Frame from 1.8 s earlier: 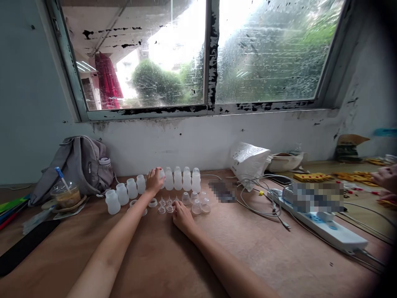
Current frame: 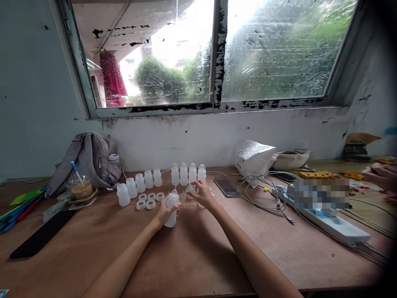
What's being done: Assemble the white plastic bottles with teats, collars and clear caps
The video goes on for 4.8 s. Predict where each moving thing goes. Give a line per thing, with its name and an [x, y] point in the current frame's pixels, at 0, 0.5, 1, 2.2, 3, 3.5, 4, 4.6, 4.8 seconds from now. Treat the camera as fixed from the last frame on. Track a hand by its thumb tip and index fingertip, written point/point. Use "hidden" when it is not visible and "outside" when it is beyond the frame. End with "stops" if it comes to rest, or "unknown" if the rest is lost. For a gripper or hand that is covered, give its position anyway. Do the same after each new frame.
white screw collar: [174, 198] [174, 197] [178, 207] [175, 198] [178, 204] [179, 200] [185, 197] stops
clear silicone teat: [175, 191] [176, 191] hidden [177, 192] [182, 198] [182, 194] [188, 193] stops
left hand: [180, 203]/[178, 202] [181, 203]/[178, 202] [185, 215]/[182, 207] [175, 210]/[180, 208] [180, 209]/[182, 212] [180, 208]/[182, 209] [175, 200]/[177, 197] [177, 212]/[177, 198] [176, 211]/[175, 199]
right hand: [189, 192]/[190, 186] [189, 194]/[192, 192] [174, 198]/[181, 201] [184, 189]/[184, 193] [181, 192]/[182, 195] [184, 191]/[183, 185] [190, 188]/[190, 183] stops

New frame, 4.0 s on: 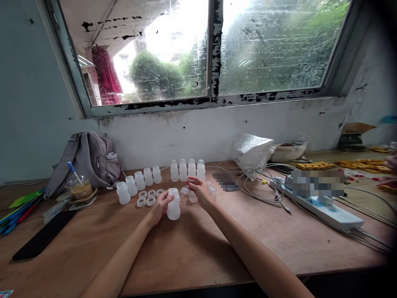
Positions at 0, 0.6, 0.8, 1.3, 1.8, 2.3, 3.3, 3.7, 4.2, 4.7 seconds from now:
white plastic bottle: [174, 207] [175, 204] [175, 204] [167, 173] stops
white screw collar: [185, 192] [185, 193] [185, 192] [181, 202] [179, 206] [182, 208] [166, 209] [162, 205] [159, 201] [159, 199]
clear silicone teat: [187, 188] [187, 189] [188, 188] [180, 195] hidden hidden [169, 206] [182, 196] stops
left hand: [174, 195]/[177, 193] [177, 208]/[177, 194] [176, 206]/[175, 195] [168, 173]/[166, 166] [168, 172]/[168, 166] [167, 172]/[167, 167] [171, 213]/[171, 206] [165, 210]/[164, 202] [161, 204]/[159, 195] [160, 203]/[158, 194]
right hand: [189, 183]/[189, 178] [188, 184]/[189, 179] [188, 185]/[188, 180] [182, 195]/[178, 193] [177, 206]/[176, 201] [180, 207]/[182, 202] [173, 209]/[168, 207] [184, 197]/[180, 194] [185, 197]/[183, 193] [184, 197]/[184, 190]

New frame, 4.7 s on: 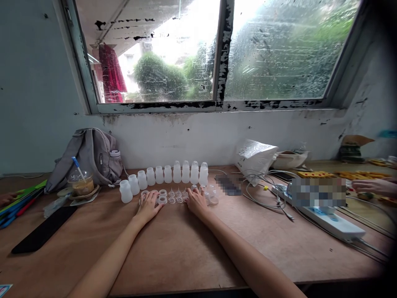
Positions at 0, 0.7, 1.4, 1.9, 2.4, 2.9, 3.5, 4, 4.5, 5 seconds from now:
white plastic bottle: [177, 175] [177, 174] [170, 187] [174, 204] [171, 210] [170, 210] [171, 212] [172, 213] [172, 211] [180, 211]
clear bottle cap: [177, 164] [181, 172] [188, 185] [193, 198] [193, 194] [203, 183] [211, 206] [219, 205] stops
white screw collar: [177, 167] [180, 175] [183, 186] [187, 200] [185, 199] [181, 198] [184, 201] [185, 202] [185, 200] [190, 207]
left hand: [163, 203]/[161, 195] [163, 203]/[163, 193] [171, 205]/[167, 191] [180, 210]/[176, 199] [174, 202]/[178, 205] [171, 200]/[175, 204] [175, 204]/[176, 207] [176, 206]/[176, 207] [176, 205]/[178, 205] [184, 216]/[182, 201]
right hand: [187, 198]/[186, 191] [177, 170]/[177, 160] [186, 188]/[189, 182] [192, 197]/[189, 192] [193, 199]/[189, 190] [203, 187]/[206, 180] [212, 208]/[210, 201] [218, 206]/[216, 199] [203, 196]/[205, 193] [190, 198]/[193, 207]

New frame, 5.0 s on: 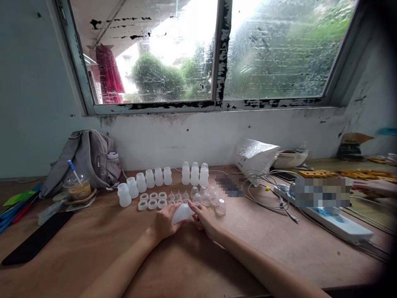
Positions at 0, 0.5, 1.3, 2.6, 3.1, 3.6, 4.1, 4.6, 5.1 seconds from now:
white plastic bottle: [180, 215] [179, 215] [175, 215] [174, 199] [179, 175] [175, 176] stops
white screw collar: [190, 210] [191, 212] [187, 209] [187, 220] [187, 220] [187, 220] [187, 220] [174, 221] [167, 222]
clear silicone teat: hidden hidden [194, 206] [187, 216] [187, 216] [187, 216] [187, 216] [183, 216] [178, 217]
left hand: [184, 221]/[182, 205] [186, 220]/[182, 211] [180, 215]/[178, 215] [173, 206]/[170, 193] [169, 204]/[169, 195] [171, 208]/[172, 199] [175, 215]/[176, 205] [182, 228]/[179, 217] [169, 226]/[164, 221]
right hand: [190, 202]/[193, 211] [190, 204]/[193, 209] [196, 198]/[201, 208] [186, 198]/[185, 193] [184, 171]/[182, 170] [178, 173]/[177, 172] [178, 191]/[183, 191] [177, 218]/[179, 220] [178, 219]/[175, 215]

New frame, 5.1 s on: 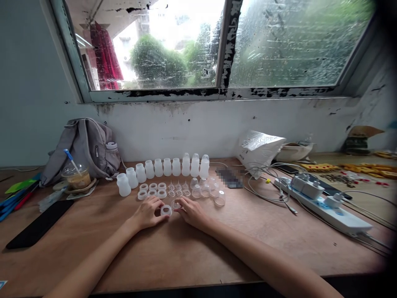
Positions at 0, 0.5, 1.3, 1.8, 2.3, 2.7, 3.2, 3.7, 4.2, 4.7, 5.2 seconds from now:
white plastic bottle: [185, 167] [185, 167] [185, 167] [186, 167] [186, 169] [183, 167] [190, 204] [185, 216] [176, 201] [177, 203] [185, 203]
clear bottle cap: [187, 156] [187, 156] [187, 156] [187, 155] [192, 158] [196, 162] [200, 175] [204, 190] [208, 193] hidden hidden
white screw collar: [166, 211] [142, 205] stops
white screw collar: [186, 160] [186, 160] [186, 160] [187, 160] [189, 162] [192, 164] [194, 180] [197, 200] [178, 184] [179, 184] [191, 193]
clear silicone teat: [177, 207] [171, 199] stops
clear silicone teat: hidden hidden hidden hidden hidden hidden hidden [202, 193] [179, 178] [181, 178] hidden
left hand: [168, 215]/[163, 211] [144, 207]/[141, 202] [141, 203]/[140, 196] [142, 203]/[142, 198] [143, 201]/[145, 196] [158, 193]/[160, 184] [197, 210]/[192, 197] [186, 198]/[200, 213] [173, 188]/[185, 190] [175, 189]/[185, 192] [193, 205]/[189, 197]
right hand: [177, 209]/[174, 205] [174, 202]/[172, 196] [183, 185]/[182, 179] [187, 160]/[187, 150] [186, 165]/[187, 159] [196, 164]/[195, 158] [198, 184]/[203, 194] [211, 179]/[207, 188] [206, 195]/[204, 191] [200, 197]/[195, 188] [194, 187]/[192, 189]

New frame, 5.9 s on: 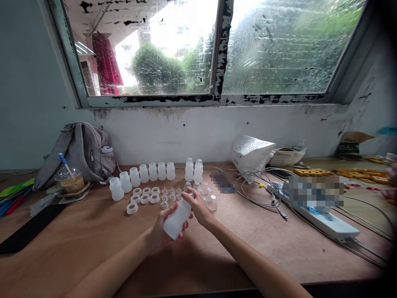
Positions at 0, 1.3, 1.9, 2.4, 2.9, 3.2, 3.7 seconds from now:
white plastic bottle: [176, 222] [177, 207] [170, 177] [179, 167] [180, 172] stops
white screw collar: [185, 204] [189, 188] [186, 214] [190, 219] stops
clear silicone teat: hidden [192, 182] [187, 208] [191, 213] stops
left hand: [178, 204]/[189, 217] [171, 196]/[181, 198] [171, 172]/[164, 163] [182, 167]/[178, 160] [182, 171]/[179, 165] [183, 171]/[181, 164] [176, 185]/[178, 183]
right hand: [182, 192]/[186, 199] [197, 182]/[192, 180] [189, 207]/[185, 211] [192, 218]/[187, 213] [193, 218]/[188, 212] [193, 218]/[188, 212] [188, 215]/[187, 211]

